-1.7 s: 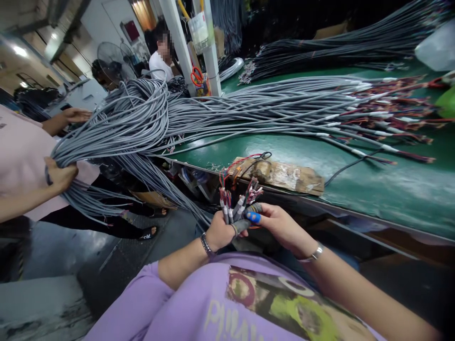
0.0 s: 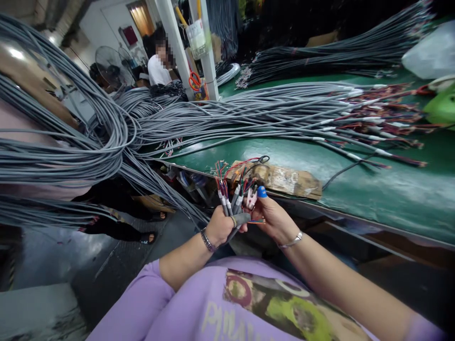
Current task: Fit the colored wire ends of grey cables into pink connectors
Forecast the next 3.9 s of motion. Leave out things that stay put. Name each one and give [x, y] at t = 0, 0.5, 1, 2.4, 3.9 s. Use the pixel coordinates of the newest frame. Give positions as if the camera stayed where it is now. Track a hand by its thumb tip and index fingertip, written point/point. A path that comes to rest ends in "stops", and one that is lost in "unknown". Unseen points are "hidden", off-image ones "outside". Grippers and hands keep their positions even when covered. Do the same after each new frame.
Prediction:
bunch of grey cables with colored wire ends: [231, 206] [230, 208] [225, 208] [235, 220] [220, 216]
left hand: [254, 214]/[245, 220] [252, 217]/[244, 223] [246, 213]/[240, 219] [257, 234]/[248, 238] [241, 220]/[235, 227]
right hand: [260, 186]/[240, 194] [264, 187]/[244, 202] [257, 192]/[251, 200] [243, 224]/[245, 229] [239, 219]/[245, 225]

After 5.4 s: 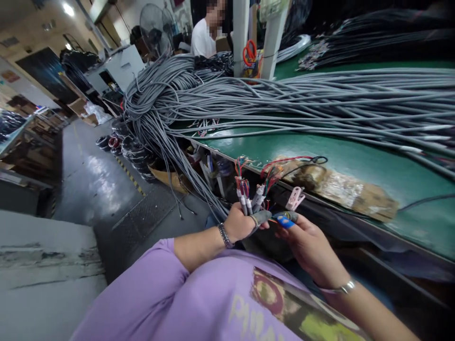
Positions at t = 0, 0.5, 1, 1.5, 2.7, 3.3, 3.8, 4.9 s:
bunch of grey cables with colored wire ends: [251, 204] [249, 202] [264, 199] [265, 202] [263, 200] [260, 207] [263, 207] [254, 206]
left hand: [275, 213]/[266, 220] [276, 213]/[264, 217] [292, 217]/[277, 217] [292, 218]/[278, 218] [290, 216]/[275, 219] [288, 214]/[275, 223] [293, 216]/[279, 220] [280, 220]/[267, 222]
right hand: [278, 218]/[279, 222] [307, 200]/[289, 208] [310, 191]/[285, 199] [309, 189]/[287, 195] [308, 189]/[290, 195] [302, 192]/[290, 195] [305, 191]/[280, 196] [293, 221]/[285, 223]

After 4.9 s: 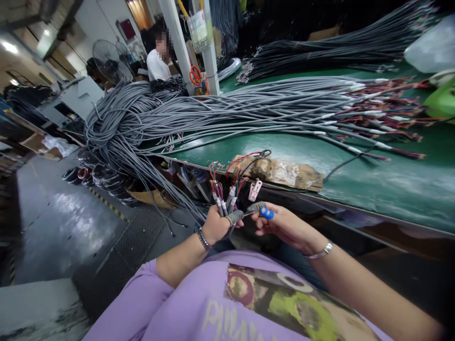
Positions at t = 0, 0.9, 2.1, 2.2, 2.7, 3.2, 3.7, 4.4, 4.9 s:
left hand: [247, 212]/[240, 217] [241, 210]/[236, 217] [248, 207]/[243, 213] [251, 207]/[245, 213] [254, 208]/[246, 214] [245, 205]/[241, 212] [250, 203]/[246, 210] [249, 206]/[245, 216] [248, 214]/[242, 222]
right hand: [256, 210]/[253, 214] [241, 212]/[246, 217] [258, 181]/[250, 191] [258, 181]/[250, 190] [263, 181]/[252, 193] [259, 183]/[251, 192] [264, 180]/[245, 190] [264, 179]/[251, 188] [248, 210]/[248, 215]

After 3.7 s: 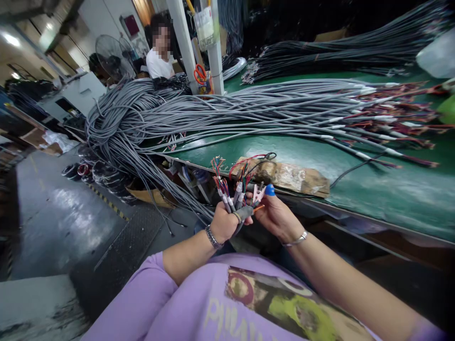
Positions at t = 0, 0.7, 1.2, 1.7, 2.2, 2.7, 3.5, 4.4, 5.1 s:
bunch of grey cables with colored wire ends: [232, 203] [232, 205] [228, 211] [225, 209] [228, 207] [236, 206] [238, 213] [229, 209] [237, 215]
left hand: [253, 207]/[249, 214] [253, 210]/[248, 220] [251, 218]/[245, 226] [247, 214]/[242, 221] [251, 210]/[246, 218] [258, 210]/[251, 216] [260, 228]/[253, 231] [251, 217]/[244, 222] [258, 227]/[252, 229]
right hand: [269, 184]/[249, 193] [269, 183]/[255, 191] [252, 214]/[251, 219] [255, 212]/[258, 215] [266, 189]/[258, 200] [264, 184]/[252, 193] [252, 215]/[252, 220] [254, 217]/[254, 220] [247, 216]/[249, 221]

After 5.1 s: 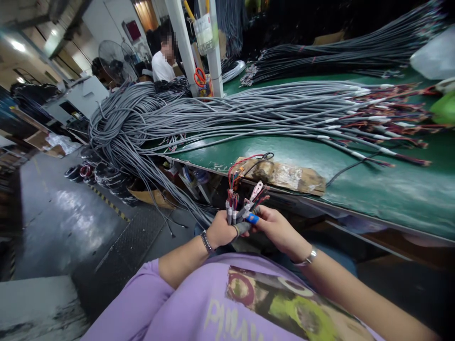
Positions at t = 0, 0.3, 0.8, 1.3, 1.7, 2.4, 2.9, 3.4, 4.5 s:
bunch of grey cables with colored wire ends: [235, 213] [229, 211] [229, 209] [226, 206] [233, 203] [230, 206] [229, 201] [232, 202] [225, 213]
left hand: [256, 225]/[250, 227] [251, 218]/[243, 223] [251, 215]/[245, 222] [247, 209]/[243, 215] [255, 206]/[249, 215] [252, 211]/[246, 217] [249, 202]/[245, 209] [254, 206]/[247, 211] [245, 219]/[242, 211]
right hand: [245, 214]/[248, 220] [252, 209]/[253, 212] [246, 212]/[248, 217] [261, 189]/[251, 199] [264, 184]/[250, 198] [267, 181]/[249, 192] [260, 183]/[253, 190] [264, 184]/[252, 191] [221, 242]/[224, 237]

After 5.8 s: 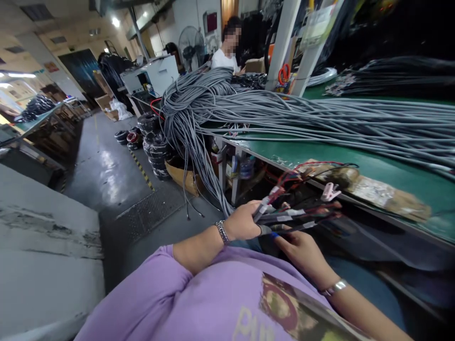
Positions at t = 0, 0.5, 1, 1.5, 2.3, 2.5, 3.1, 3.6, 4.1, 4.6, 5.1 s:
bunch of grey cables with colored wire ends: [267, 215] [260, 200] [274, 196] [278, 199] [278, 198] [280, 200] [281, 200] [280, 194] [291, 202] [284, 197] [294, 200]
left hand: [272, 233]/[277, 213] [287, 209]/[282, 217] [300, 205]/[296, 214] [303, 211]/[288, 215] [298, 207]/[289, 217] [300, 211]/[290, 221] [302, 211]/[290, 221] [307, 205]/[291, 214] [312, 219]/[294, 223] [308, 210]/[291, 216] [320, 217]/[299, 220]
right hand: [273, 237]/[273, 241] [267, 239]/[266, 244] [266, 232]/[263, 235] [302, 211]/[295, 218] [306, 207]/[301, 216] [306, 207]/[301, 215] [303, 209]/[301, 217] [323, 206]/[316, 215] [309, 210]/[306, 217] [316, 208]/[317, 218] [314, 209]/[307, 214]

